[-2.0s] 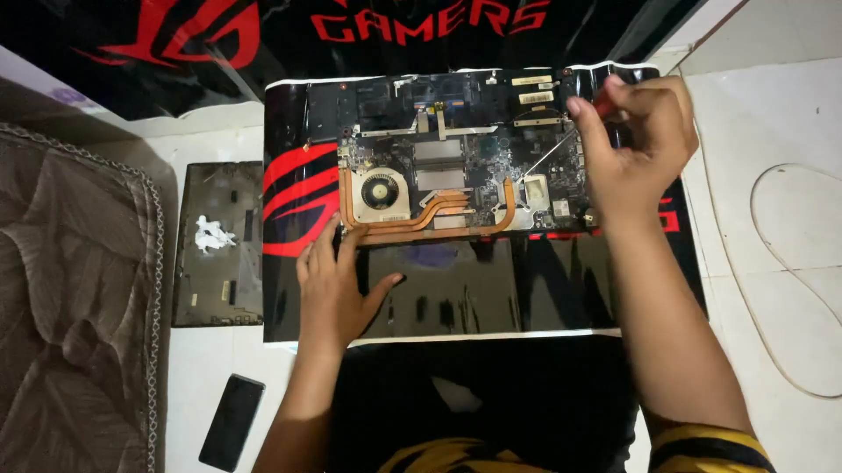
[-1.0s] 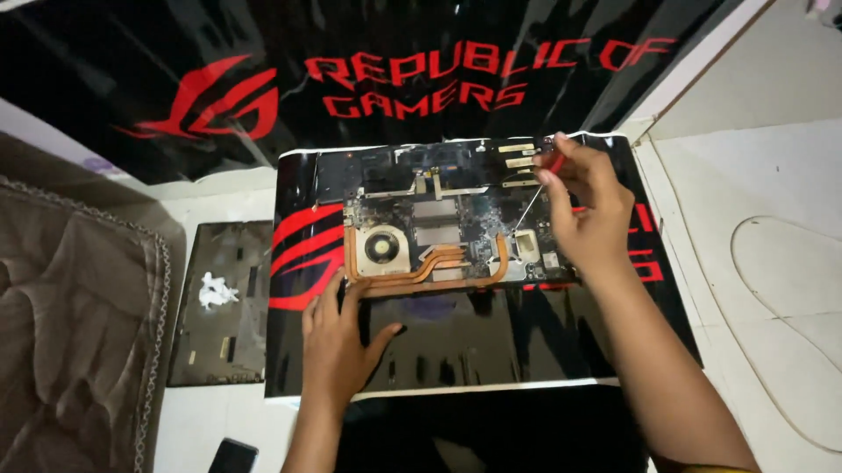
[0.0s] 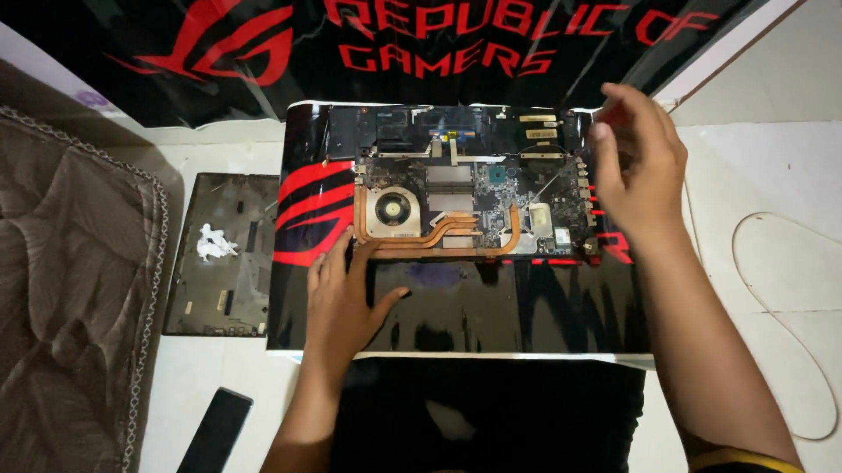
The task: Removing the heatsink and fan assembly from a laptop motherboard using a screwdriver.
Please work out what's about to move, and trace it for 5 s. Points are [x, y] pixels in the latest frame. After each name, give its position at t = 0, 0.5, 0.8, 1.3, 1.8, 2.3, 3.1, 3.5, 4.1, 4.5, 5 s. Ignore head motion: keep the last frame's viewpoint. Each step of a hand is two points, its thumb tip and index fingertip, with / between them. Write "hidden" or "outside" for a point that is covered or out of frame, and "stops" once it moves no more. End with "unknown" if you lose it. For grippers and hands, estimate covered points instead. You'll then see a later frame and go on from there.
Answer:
red-handled screwdriver: [571, 160] [593, 154] [560, 168] [552, 172] [548, 176] [548, 177] [535, 159] [523, 161] [515, 162] [527, 158] [536, 166]
right hand: [604, 130]/[609, 90] [622, 133]/[664, 97] [574, 152]/[605, 121] [577, 151]/[599, 121] [566, 158]/[588, 130] [565, 161]/[586, 134] [553, 111]/[594, 128] [560, 149]/[543, 138] [538, 161]/[513, 133] [557, 140]/[544, 119] [526, 145]/[585, 102]

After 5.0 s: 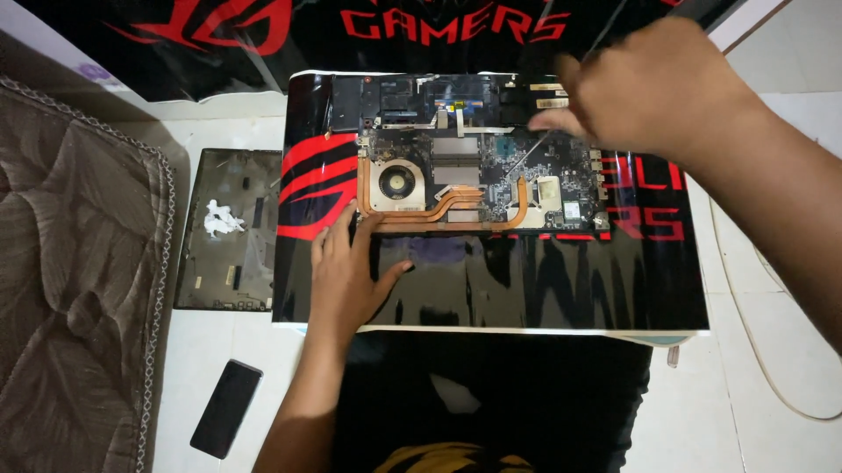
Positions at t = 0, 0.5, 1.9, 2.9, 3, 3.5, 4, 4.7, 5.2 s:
red-handled screwdriver: [545, 134] [545, 136] [543, 130] [545, 139] [546, 135] [540, 135] [556, 149] [543, 176] [541, 177]
left hand: [411, 264]/[377, 215] [410, 265]/[376, 217] [410, 266]/[377, 217] [409, 267]/[375, 218] [409, 266]/[376, 217] [411, 267]/[377, 216] [406, 265]/[369, 209] [510, 205]/[528, 186] [505, 206]/[524, 183]
right hand: [535, 111]/[598, 64] [550, 113]/[584, 96] [584, 128]/[558, 75] [526, 120]/[571, 95] [540, 104]/[564, 101] [583, 127]/[545, 108] [576, 137]/[579, 119] [554, 166]/[561, 166] [552, 163]/[558, 165]

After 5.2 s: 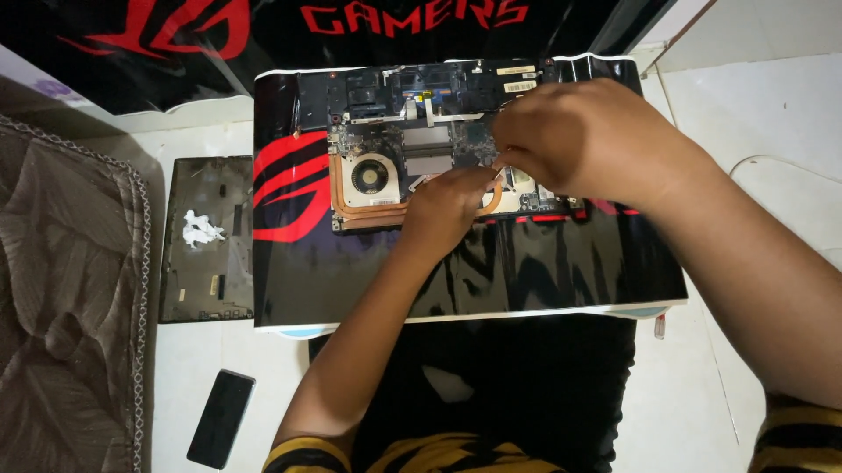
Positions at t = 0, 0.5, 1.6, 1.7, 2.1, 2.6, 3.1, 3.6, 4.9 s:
red-handled screwdriver: [503, 160] [502, 160] [511, 162] [512, 162] [514, 167] [510, 153] [526, 150] [511, 166] [503, 168]
left hand: [475, 193]/[492, 169] [476, 191]/[490, 173] [504, 187]/[517, 152] [504, 171]/[511, 151] [499, 178]/[509, 159] [505, 168]/[503, 154] [396, 220]/[355, 178] [383, 251]/[336, 198] [381, 250]/[336, 197]
right hand: [511, 146]/[517, 148] [509, 148]/[514, 144] [557, 152]/[529, 142] [545, 156]/[528, 145] [555, 166]/[529, 154] [520, 139]/[500, 112] [540, 131]/[563, 104] [535, 137]/[542, 131] [522, 130]/[526, 124]

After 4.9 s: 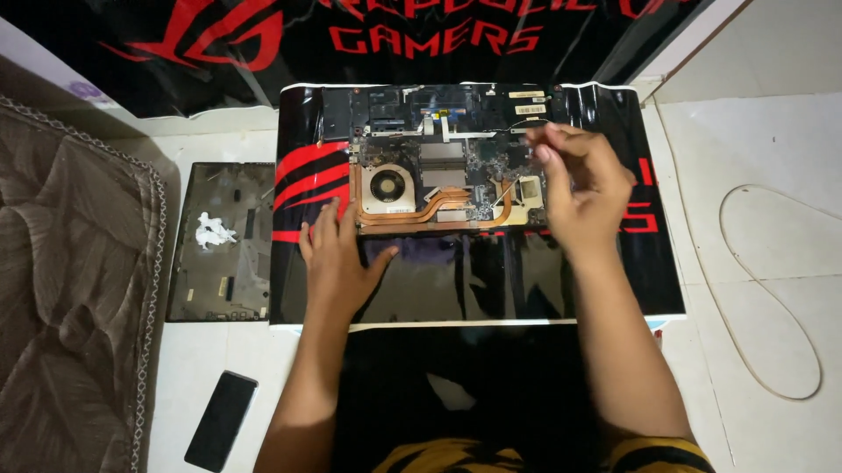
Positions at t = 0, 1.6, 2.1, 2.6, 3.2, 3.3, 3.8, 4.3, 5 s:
red-handled screwdriver: [521, 176] [485, 171] [486, 154] [481, 165] [493, 162] [494, 161] [496, 163] [496, 161] [580, 245]
right hand: [540, 142]/[544, 137] [519, 148]/[546, 132] [522, 139]/[544, 127] [521, 137]/[558, 145] [556, 164]/[525, 150] [534, 165]/[538, 128] [528, 163]/[557, 145] [534, 169]/[533, 145] [630, 244]/[638, 229]

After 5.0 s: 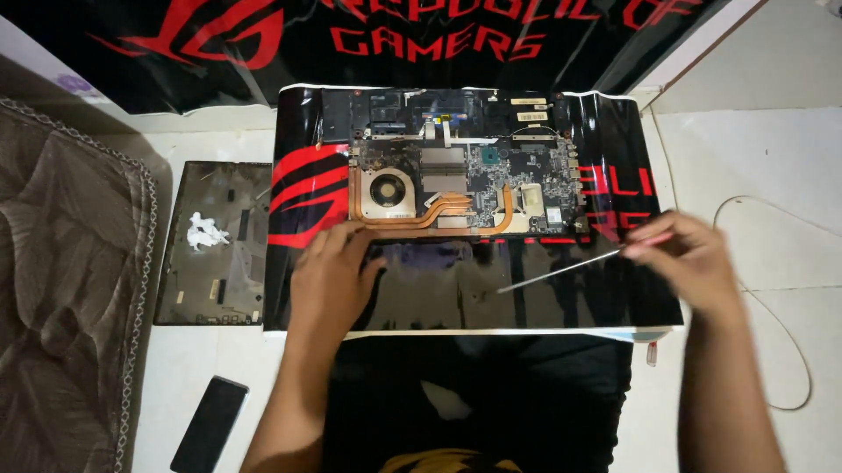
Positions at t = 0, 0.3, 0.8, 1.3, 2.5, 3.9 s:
red-handled screwdriver: [589, 261] [536, 272] [522, 257] stops
left hand: [377, 263]/[371, 234] [371, 255]/[374, 236] [363, 251]/[365, 237] [361, 253]/[361, 241] [374, 249]/[354, 219] [380, 249]/[358, 220]
right hand: [628, 252]/[636, 238] [568, 281]/[574, 268] [545, 262]/[547, 248] [502, 240]/[501, 231] [501, 247]/[495, 227] [548, 224]/[548, 209]

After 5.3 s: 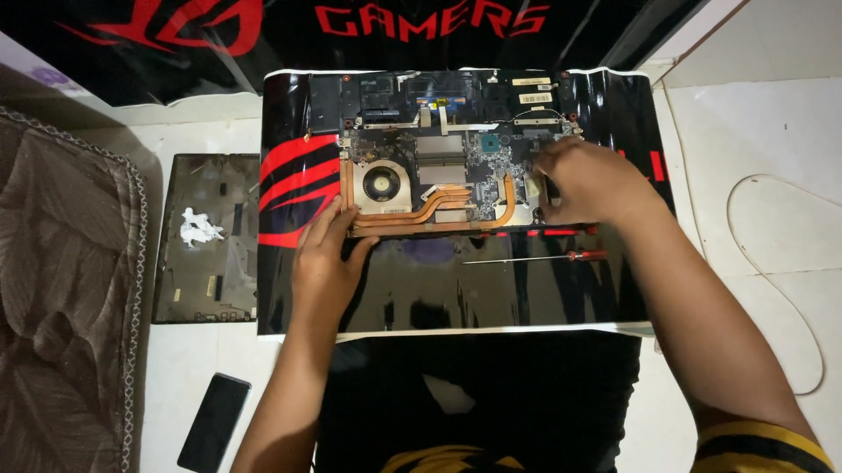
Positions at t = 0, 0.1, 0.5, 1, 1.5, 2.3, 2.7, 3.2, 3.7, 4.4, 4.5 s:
red-handled screwdriver: [535, 259] [535, 259] [535, 259] [535, 259] [535, 259] [535, 259] [535, 259] [539, 265] [587, 261] [552, 208] [548, 212]
right hand: [547, 212]/[541, 171] [547, 214]/[541, 171] [549, 218]/[540, 172] [550, 221]/[540, 166] [550, 218]/[540, 163] [547, 218]/[540, 160] [549, 220]/[541, 159] [580, 269]/[572, 244] [630, 267]/[626, 244] [606, 155]/[619, 160] [599, 156]/[613, 163]

